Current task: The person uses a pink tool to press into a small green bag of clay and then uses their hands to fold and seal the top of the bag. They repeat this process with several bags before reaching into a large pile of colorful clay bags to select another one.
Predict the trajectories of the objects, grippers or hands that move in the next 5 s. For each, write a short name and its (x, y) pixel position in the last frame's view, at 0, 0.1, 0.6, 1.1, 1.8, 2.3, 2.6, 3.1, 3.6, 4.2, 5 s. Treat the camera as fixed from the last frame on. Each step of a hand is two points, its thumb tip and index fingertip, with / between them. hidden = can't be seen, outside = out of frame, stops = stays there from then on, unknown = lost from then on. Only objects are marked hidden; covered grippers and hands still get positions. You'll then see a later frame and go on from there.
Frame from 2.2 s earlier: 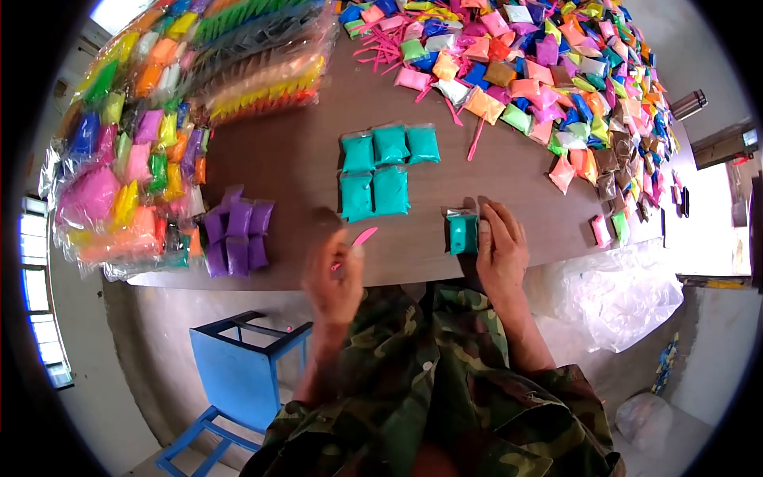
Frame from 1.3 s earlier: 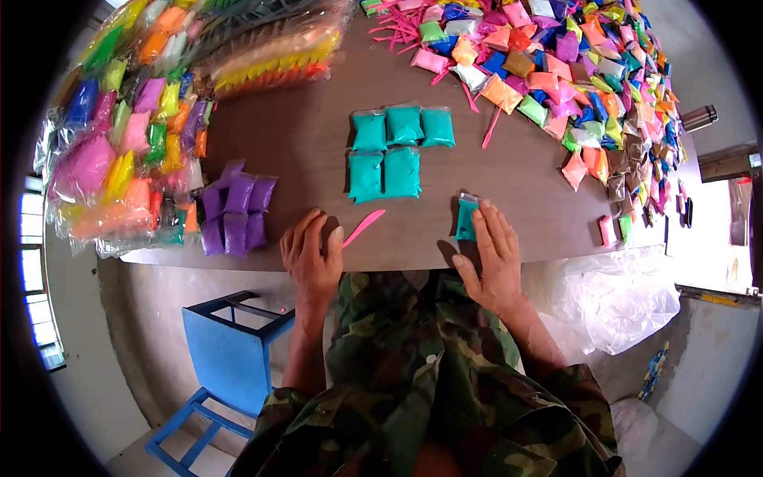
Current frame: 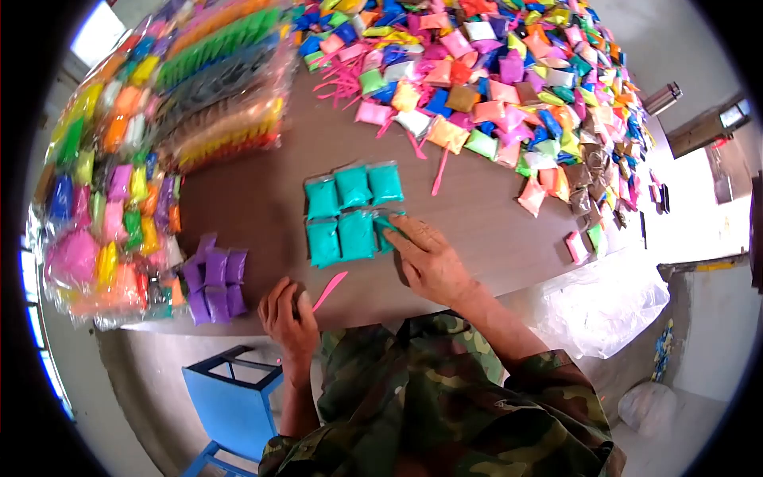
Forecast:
teal clay bag: hidden hidden hidden hidden hidden (590, 127) (532, 195) (409, 310) (409, 309) (406, 310) (397, 295)
left hand: (300, 294)/(294, 286) (301, 294)/(295, 286) (300, 293)/(294, 285) (300, 292)/(293, 285) (299, 294)/(293, 286) (302, 295)/(294, 287) (302, 296)/(289, 285) (408, 315)/(404, 303) (399, 306)/(399, 308) (403, 310)/(401, 305) (397, 303)/(388, 296)
right hand: (406, 252)/(391, 231) (424, 242)/(411, 220) (559, 174)/(562, 169) (568, 164)/(574, 161) (573, 149)/(574, 148) (602, 130)/(593, 132) (546, 181)/(528, 195) (416, 299)/(424, 299) (417, 307)/(414, 306) (417, 313)/(416, 307) (424, 298)/(421, 304)

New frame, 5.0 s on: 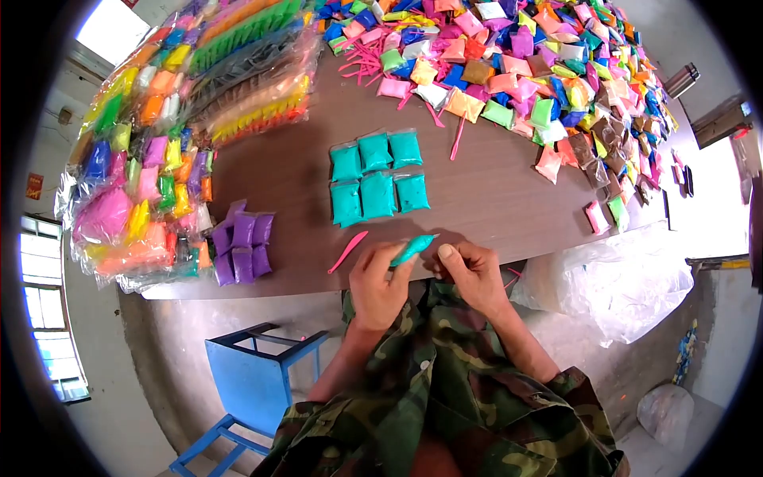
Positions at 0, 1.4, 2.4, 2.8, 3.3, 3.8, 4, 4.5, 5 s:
teal clay bag: (412, 249) (426, 257) (427, 247) (428, 241) (428, 239) (429, 241) (426, 243) (426, 250) (424, 253)
left hand: (412, 256)/(403, 249) (422, 248)/(419, 249) stops
right hand: (439, 253)/(437, 261) (432, 249)/(431, 243) (434, 246)/(437, 246) (435, 242)/(433, 234) (434, 244)/(436, 240) (433, 245)/(439, 246) (434, 247)/(440, 251) (432, 246)/(435, 248) (430, 250)/(430, 245)

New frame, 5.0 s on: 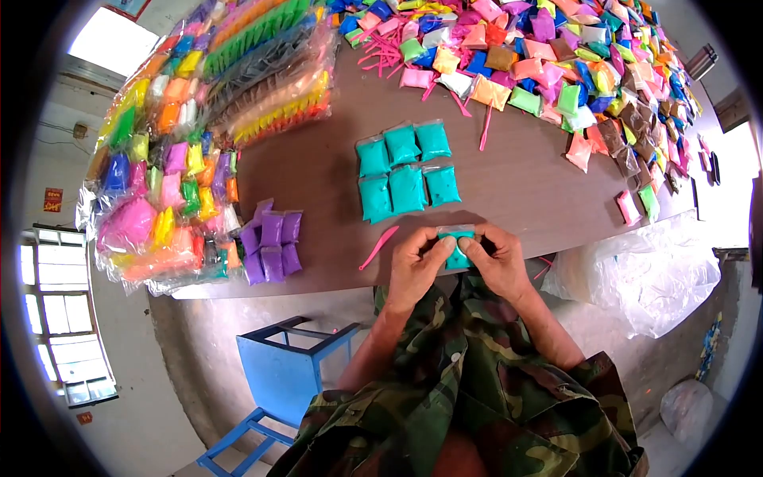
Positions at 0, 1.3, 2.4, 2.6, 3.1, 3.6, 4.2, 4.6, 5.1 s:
teal clay bag: (455, 248) (462, 229) (456, 234) (459, 240) (457, 249) (459, 257) (462, 247) stops
left hand: (449, 239)/(447, 241) (457, 245)/(453, 236) (451, 241)/(446, 240) (454, 241)/(451, 241) (451, 243)/(452, 239) (457, 255)/(454, 249) (464, 254)/(461, 241) (463, 252)/(459, 244) (453, 250)/(454, 247)
right hand: (462, 245)/(462, 239) (468, 237)/(467, 223) (462, 245)/(466, 239) (468, 239)/(468, 239) (465, 247)/(464, 239) (466, 246)/(464, 241) (470, 241)/(469, 233) (469, 242)/(466, 237) (469, 249)/(465, 241)

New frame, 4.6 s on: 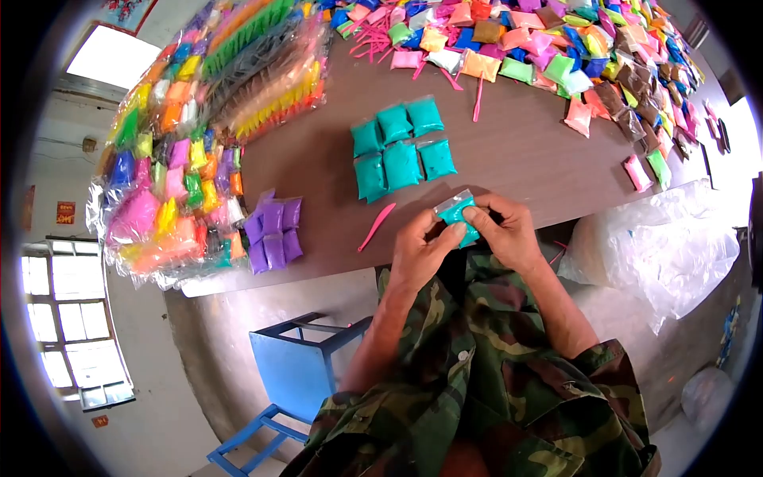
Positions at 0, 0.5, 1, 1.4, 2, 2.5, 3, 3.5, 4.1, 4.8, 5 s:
teal clay bag: (459, 217) (458, 219) (454, 226) (447, 222) (454, 234) (452, 233) (457, 231) (456, 220) stops
left hand: (460, 224)/(457, 216) (450, 221)/(452, 220) (450, 225)/(449, 223) (446, 221)/(446, 215) (443, 220)/(444, 214) (449, 221)/(449, 220) (437, 218)/(441, 217) (448, 222)/(448, 217) stops
right hand: (466, 213)/(464, 209) (466, 220)/(462, 212) (462, 221)/(460, 216) (458, 227)/(458, 218) (459, 234)/(459, 225) (458, 233)/(458, 224) (462, 230)/(460, 224) (464, 222)/(463, 213) (462, 221)/(462, 215) (461, 225)/(462, 216) (460, 227)/(462, 217)

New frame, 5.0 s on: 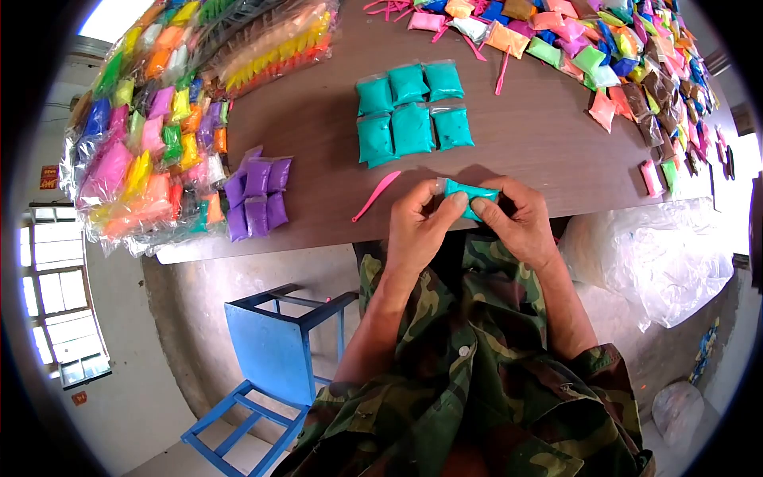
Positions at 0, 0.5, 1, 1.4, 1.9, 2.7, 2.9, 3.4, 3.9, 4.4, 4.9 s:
teal clay bag: (469, 198) (472, 205) (473, 197) (505, 173) (527, 165) (529, 163) (546, 165) (585, 170) (586, 168) (590, 168) (584, 171)
pink plastic clay tool: (376, 196) (376, 196) (376, 196) (376, 196) (376, 196) (402, 192) (464, 191) (576, 170) (581, 143) (582, 133) (562, 139)
left hand: (461, 197)/(460, 194) (455, 195)/(455, 193) (462, 198)/(459, 193) (460, 207)/(454, 192) (377, 211)/(368, 198) (395, 204)/(391, 200) (454, 204)/(450, 202) (567, 176)/(565, 168) (571, 145)/(570, 143) (573, 133)/(571, 131) (557, 143)/(551, 142)
right hand: (475, 205)/(477, 194) (476, 208)/(475, 195) (480, 203)/(481, 191) (514, 184)/(517, 171) (523, 198)/(534, 167) (522, 199)/(535, 166) (535, 199)/(545, 171) (575, 201)/(592, 178) (581, 194)/(592, 175) (583, 194)/(593, 176) (582, 194)/(590, 184)

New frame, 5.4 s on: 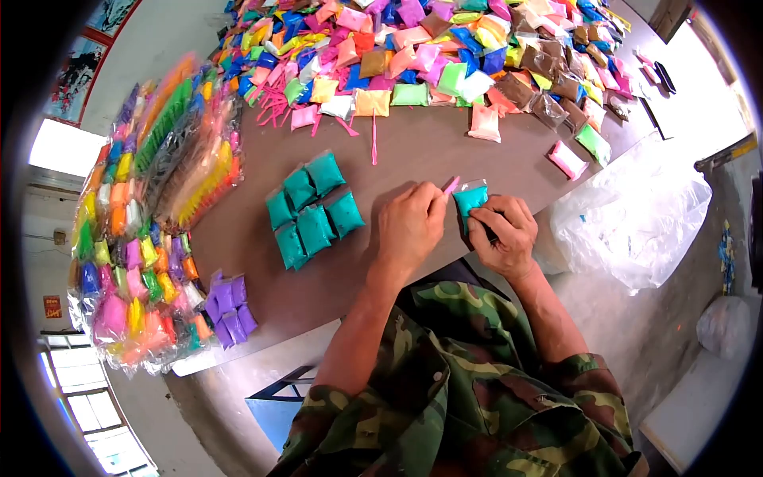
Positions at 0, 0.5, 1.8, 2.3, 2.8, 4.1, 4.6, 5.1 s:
pink plastic clay tool: (447, 191) (443, 202) (455, 221) (460, 230) (445, 228) (457, 228) (466, 231) (472, 240)
left hand: (441, 197)/(433, 200) (437, 210)/(431, 211) (448, 235)/(443, 234) (450, 245)/(445, 248) (444, 241)/(441, 244) (447, 237)/(447, 232) (452, 242)/(454, 237) (455, 247)/(457, 243)

